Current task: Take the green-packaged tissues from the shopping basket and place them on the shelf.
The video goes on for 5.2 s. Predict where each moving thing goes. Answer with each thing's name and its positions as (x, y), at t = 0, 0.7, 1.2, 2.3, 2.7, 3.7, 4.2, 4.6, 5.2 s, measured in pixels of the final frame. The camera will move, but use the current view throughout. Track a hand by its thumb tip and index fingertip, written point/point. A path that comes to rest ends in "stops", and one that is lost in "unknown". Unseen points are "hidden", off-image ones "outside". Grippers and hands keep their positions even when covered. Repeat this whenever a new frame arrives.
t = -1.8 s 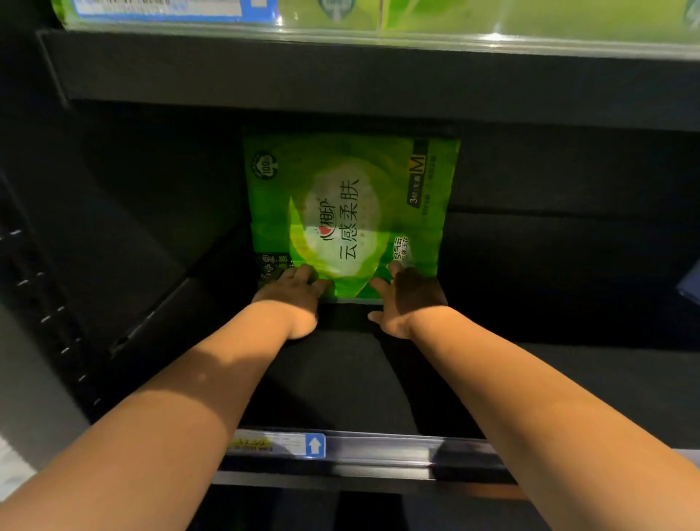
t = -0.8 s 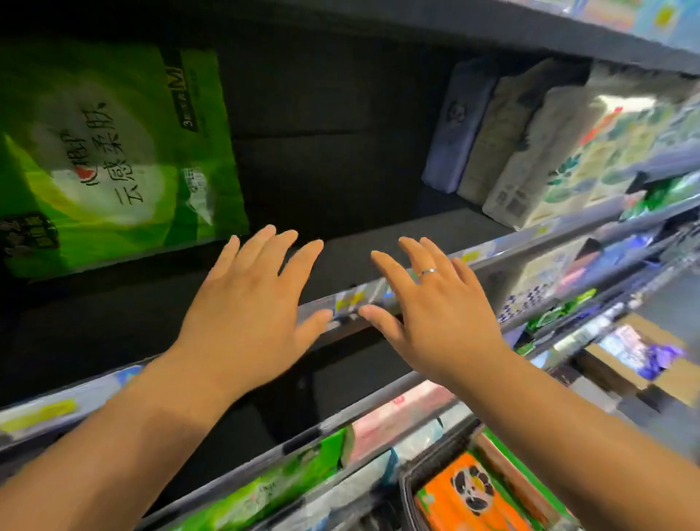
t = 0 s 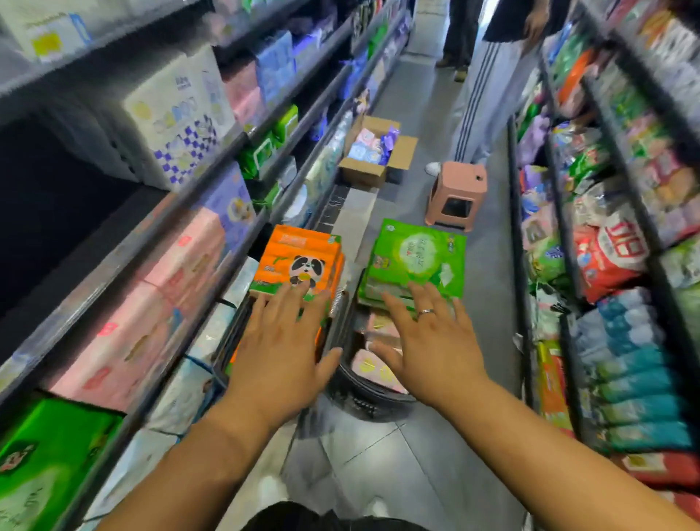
green tissue pack: (418, 257) (418, 257) (419, 249) (412, 275) (408, 280) (316, 256) (200, 296) outside hidden
left hand: (342, 346)/(325, 293) (393, 278)/(392, 246) (413, 258)/(396, 242) (405, 270)/(376, 258) (401, 276)/(375, 263) (306, 265)/(247, 245) (197, 365)/(37, 392) unknown
right hand: (374, 337)/(393, 305) (420, 281)/(436, 261) (432, 250)/(439, 235) (437, 260)/(447, 256) (434, 278)/(447, 262) (358, 251)/(371, 211) (278, 283)/(263, 216) (37, 395)/outside unknown

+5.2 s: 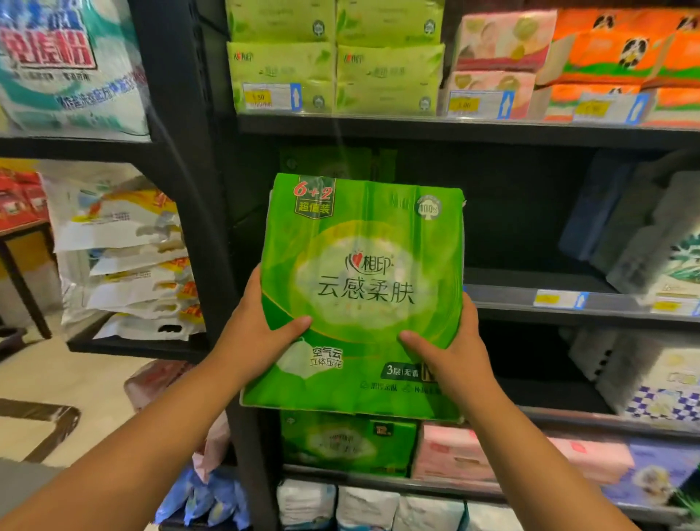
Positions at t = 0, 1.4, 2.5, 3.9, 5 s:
green tissue pack: (361, 293) (342, 198) (340, 198) (341, 196) (339, 191)
left hand: (310, 312)/(273, 251) (308, 208)/(282, 176) (316, 251)/(274, 197) (312, 243)/(277, 216) (329, 253)/(331, 227)
right hand: (401, 329)/(449, 280) (370, 216)/(395, 203) (365, 261)/(377, 242) (363, 252)/(388, 232) (356, 251)/(361, 236)

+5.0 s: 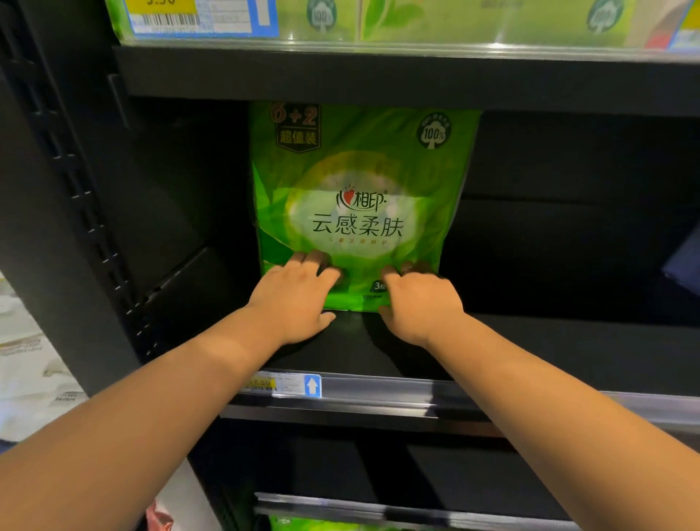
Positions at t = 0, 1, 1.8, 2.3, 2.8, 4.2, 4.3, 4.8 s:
green tissue pack: (357, 208) (382, 294) stops
left hand: (339, 312)/(341, 264) outside unknown
right hand: (384, 307)/(390, 277) outside unknown

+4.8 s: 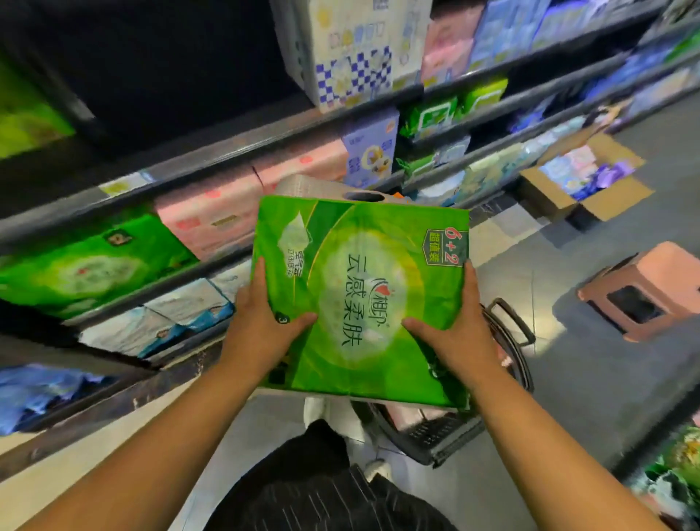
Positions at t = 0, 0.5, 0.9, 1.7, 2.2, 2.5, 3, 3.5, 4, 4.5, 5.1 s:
green tissue pack: (363, 298) (62, 292) outside outside outside outside outside outside outside outside outside
left hand: (309, 312)/(249, 252) (12, 329)/outside outside outside outside outside outside outside outside outside outside
right hand: (400, 321)/(461, 253) (157, 291)/(204, 193) outside outside outside outside outside outside outside outside outside

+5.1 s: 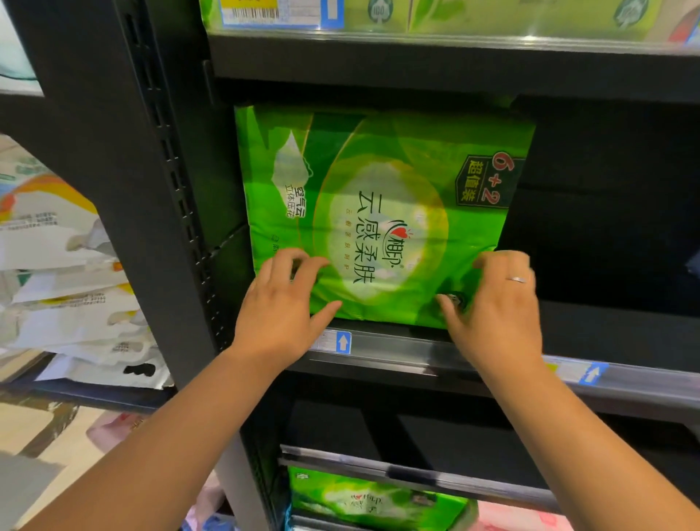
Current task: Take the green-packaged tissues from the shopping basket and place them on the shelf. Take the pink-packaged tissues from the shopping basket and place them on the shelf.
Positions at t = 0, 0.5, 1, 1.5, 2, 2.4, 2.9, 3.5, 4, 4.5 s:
green tissue pack: (377, 221) (371, 217) (371, 235) stops
left hand: (335, 303)/(319, 264) (344, 309)/(334, 273) (464, 492)/(471, 423) outside outside outside outside outside outside outside
right hand: (442, 303)/(473, 271) (394, 307)/(403, 288) (502, 483)/(539, 438) outside unknown

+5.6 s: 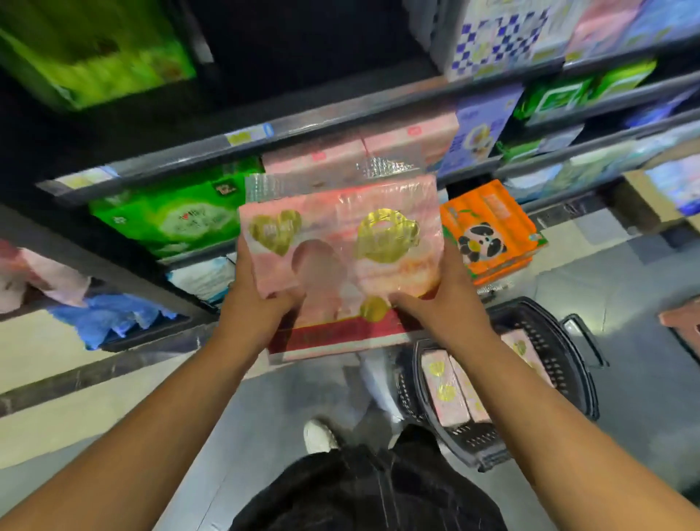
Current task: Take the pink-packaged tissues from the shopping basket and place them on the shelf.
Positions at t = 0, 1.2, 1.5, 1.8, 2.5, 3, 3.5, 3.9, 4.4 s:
pink tissue pack with baby picture: (343, 266) outside outside outside outside outside outside outside outside
right hand: (390, 295)/(428, 236) outside outside outside outside outside outside outside outside

